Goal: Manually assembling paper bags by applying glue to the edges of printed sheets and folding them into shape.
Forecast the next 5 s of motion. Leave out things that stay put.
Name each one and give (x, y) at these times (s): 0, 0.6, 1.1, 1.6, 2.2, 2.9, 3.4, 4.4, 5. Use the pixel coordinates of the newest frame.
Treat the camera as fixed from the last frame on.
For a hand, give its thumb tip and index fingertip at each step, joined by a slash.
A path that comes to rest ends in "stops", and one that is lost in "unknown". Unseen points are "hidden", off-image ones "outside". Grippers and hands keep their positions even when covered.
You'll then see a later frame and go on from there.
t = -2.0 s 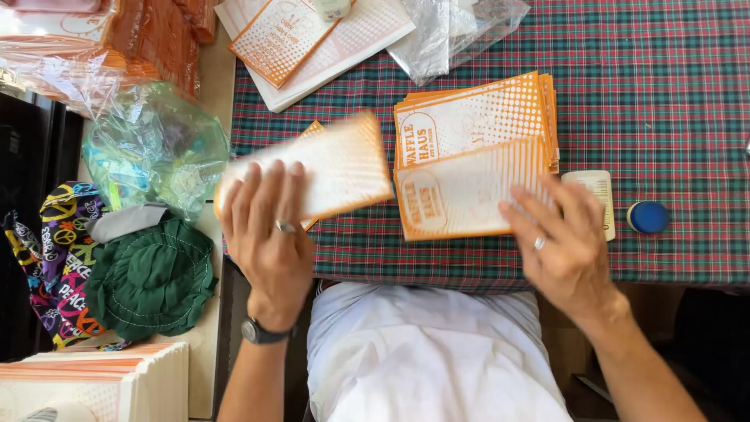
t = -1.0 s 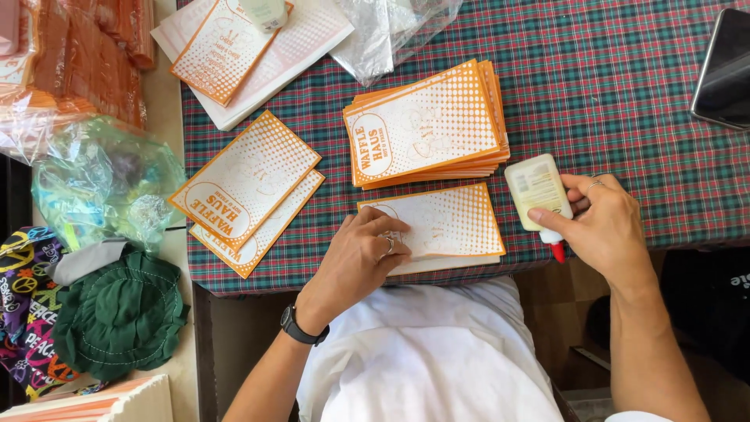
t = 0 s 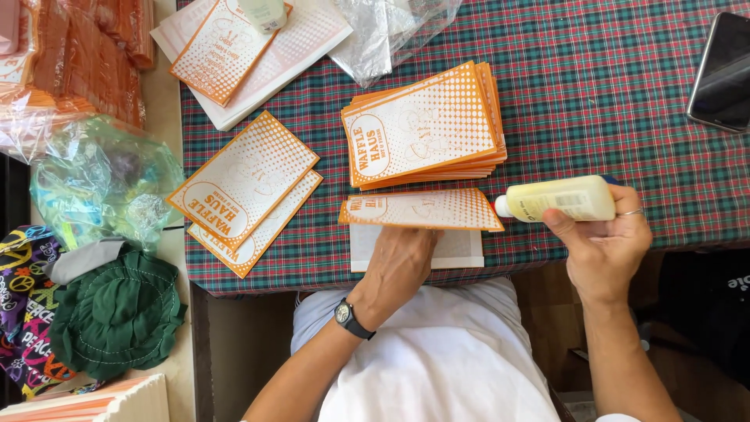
glue bottle with red tip: (557, 200) (539, 186) (542, 245) (545, 252) (412, 270) (569, 227) (564, 218) stops
orange and white paper bag: (420, 227) (416, 222) (416, 223) (416, 229) (409, 210) (413, 233) stops
left hand: (435, 227)/(435, 229) (462, 260)/(437, 193) (471, 268)/(438, 190) (457, 261)/(436, 201) (405, 198)/(410, 235) (444, 305)/(444, 296) (401, 273)/(409, 268) stops
right hand: (550, 211)/(586, 193) (533, 194)/(567, 183) (538, 262)/(557, 232) (542, 265)/(571, 244) (404, 279)/(422, 255) (576, 217)/(590, 196) (469, 273)/(465, 277) (471, 260)/(466, 267) (471, 256)/(460, 212)

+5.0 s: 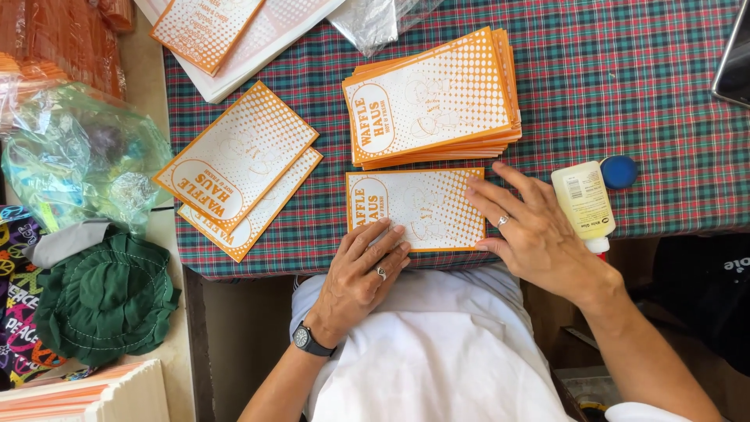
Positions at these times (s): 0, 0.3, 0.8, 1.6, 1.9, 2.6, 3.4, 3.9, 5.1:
glue bottle with red tip: (585, 203) (585, 203) (585, 203) (585, 203) (585, 203) (585, 203) (582, 204) (595, 189) (586, 226)
orange and white paper bag: (416, 210) (416, 211) (412, 212) (402, 231) (248, 162) stops
orange and white paper bag: (428, 96) (428, 96) (428, 96) (423, 95) (437, 178) (431, 208) (423, 206) (422, 194) (420, 197)
left hand: (407, 257)/(409, 247) (410, 252)/(409, 247) (391, 198)/(391, 169) (411, 262)/(430, 226) (246, 198)/(262, 155) (418, 251)/(419, 228) (453, 238)/(466, 224) (466, 231)/(458, 168) (462, 250)/(455, 168)
right hand: (476, 240)/(467, 194) (485, 247)/(468, 180) (477, 249)/(463, 181) (473, 156)/(459, 107) (488, 203)/(470, 194) (532, 242)/(505, 202) (579, 208)/(612, 173) (578, 205)/(621, 174) (574, 242)/(606, 214)

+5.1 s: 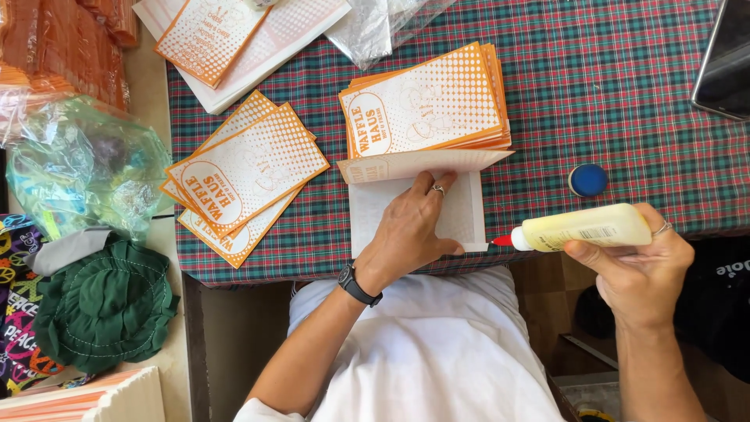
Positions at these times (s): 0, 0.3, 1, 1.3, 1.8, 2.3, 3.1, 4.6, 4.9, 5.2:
glue bottle with red tip: (579, 230) (551, 239) (408, 251) (556, 195) (566, 214) (578, 213) stops
orange and white paper bag: (418, 204) (418, 203) (419, 185) (414, 190) (418, 215) (423, 213) (423, 213) (415, 217) (350, 217) (243, 151)
orange and white paper bag: (421, 103) (421, 103) (421, 103) (421, 103) (421, 103) (421, 103) (421, 103) (421, 103) (426, 124) (427, 202)
left hand: (461, 256)/(452, 175) (458, 252)/(451, 175) (444, 175)/(443, 208) (452, 207)/(440, 224) (437, 285)/(430, 285) (395, 253)/(404, 248) (397, 255)/(402, 245) (447, 281)/(424, 207) (310, 244)/(336, 214) (260, 183)/(247, 158)
right hand: (568, 246)/(599, 219) (540, 253)/(568, 232) (404, 262)/(419, 236) (563, 207)/(582, 161) (576, 210)/(603, 172) (486, 245)/(479, 246) (476, 245)/(474, 213) (491, 174)/(492, 149) (474, 151)/(458, 145) (462, 233)/(453, 229)

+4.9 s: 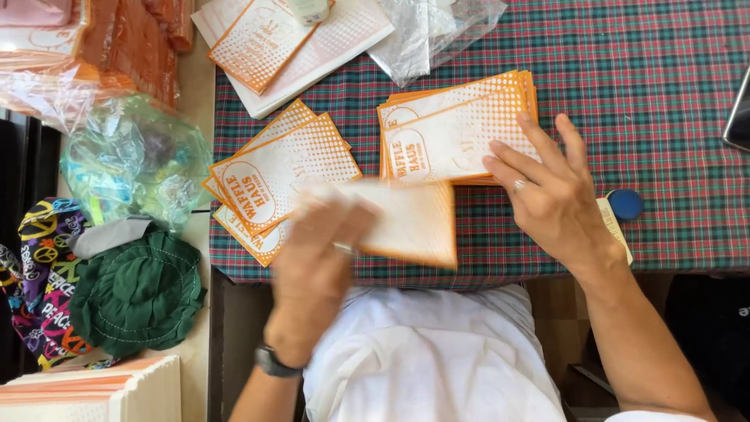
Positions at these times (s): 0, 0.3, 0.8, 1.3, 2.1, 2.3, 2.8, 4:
glue bottle with red tip: (613, 229) (613, 229) (613, 229) (613, 229) (613, 229) (613, 229) (613, 229) (592, 215)
orange and white paper bag: (381, 222) (282, 152) (277, 160) stops
orange and white paper bag: (459, 138) (455, 213) (451, 227) (456, 226) (452, 227) (453, 228) (456, 228) (450, 219)
left hand: (340, 245)/(368, 218) (294, 184)/(284, 159) (439, 270)/(441, 237) (461, 266)/(454, 245) (500, 247)/(503, 221) (499, 273)/(499, 226) (495, 276)/(500, 223) (486, 258)/(480, 192)
right hand: (504, 167)/(489, 160) (487, 246)/(478, 241) (539, 240)/(516, 217) (525, 238)/(491, 233) (514, 270)/(509, 271) (526, 258)/(517, 258) (520, 268)/(527, 249) (570, 232)/(600, 206)

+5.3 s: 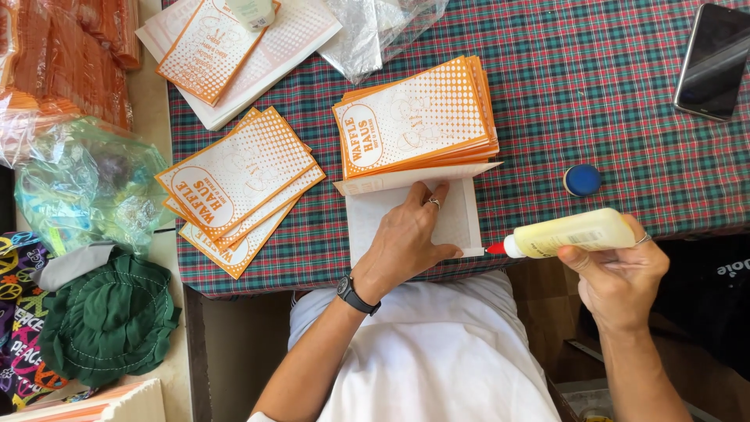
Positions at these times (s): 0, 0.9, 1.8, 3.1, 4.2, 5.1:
glue bottle with red tip: (568, 236) (426, 259) (542, 193) (551, 193) stops
orange and white paper bag: (414, 215) (407, 195) (415, 217) (426, 215) (423, 216) (420, 219)
left hand: (458, 255)/(445, 183) (422, 172)/(441, 205) (473, 297)/(461, 295) (392, 258)/(398, 251) (396, 267)/(398, 253) (392, 271)/(396, 255)
right hand: (563, 249)/(585, 225) (414, 271)/(429, 246) (551, 190)/(572, 164) (485, 248)/(482, 252) (494, 243)/(486, 246) (483, 244)/(479, 244)

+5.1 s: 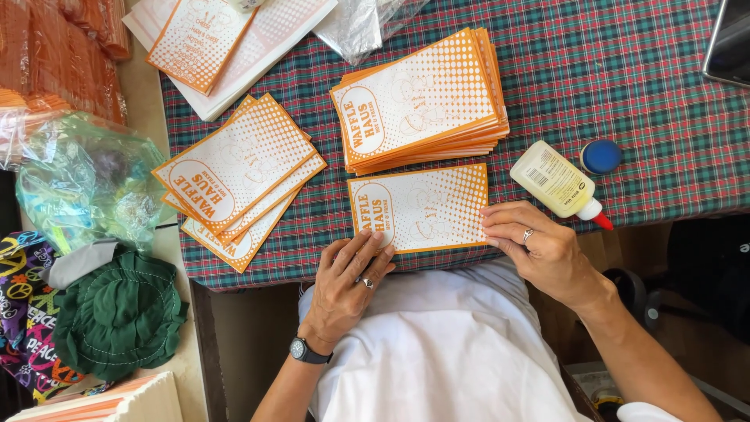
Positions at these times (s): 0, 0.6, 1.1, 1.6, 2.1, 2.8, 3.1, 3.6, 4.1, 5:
orange and white paper bag: (418, 210) (420, 209) (420, 211) (415, 212) (415, 212) (407, 237) (244, 166) (237, 156) stops
orange and white paper bag: (414, 97) (414, 97) (414, 97) (414, 97) (414, 97) (413, 95) (419, 122) (424, 142) (428, 206) (431, 202)
left hand: (391, 263)/(395, 248) (390, 263)/(392, 249) (392, 262)/(393, 250) (462, 213)/(456, 182) (360, 204)/(345, 179) (404, 258)/(426, 225) (234, 233)/(246, 172) (331, 193)/(301, 164) (409, 255)/(411, 233) (470, 291)/(476, 283)
right hand: (485, 234)/(481, 234) (474, 244)/(470, 185) (483, 241)/(478, 174) (484, 244)/(476, 180) (480, 245)/(471, 174) (451, 163)/(434, 116) (472, 184)/(452, 186) (461, 164)/(447, 163) (487, 248)/(472, 210) (517, 211)/(473, 199)

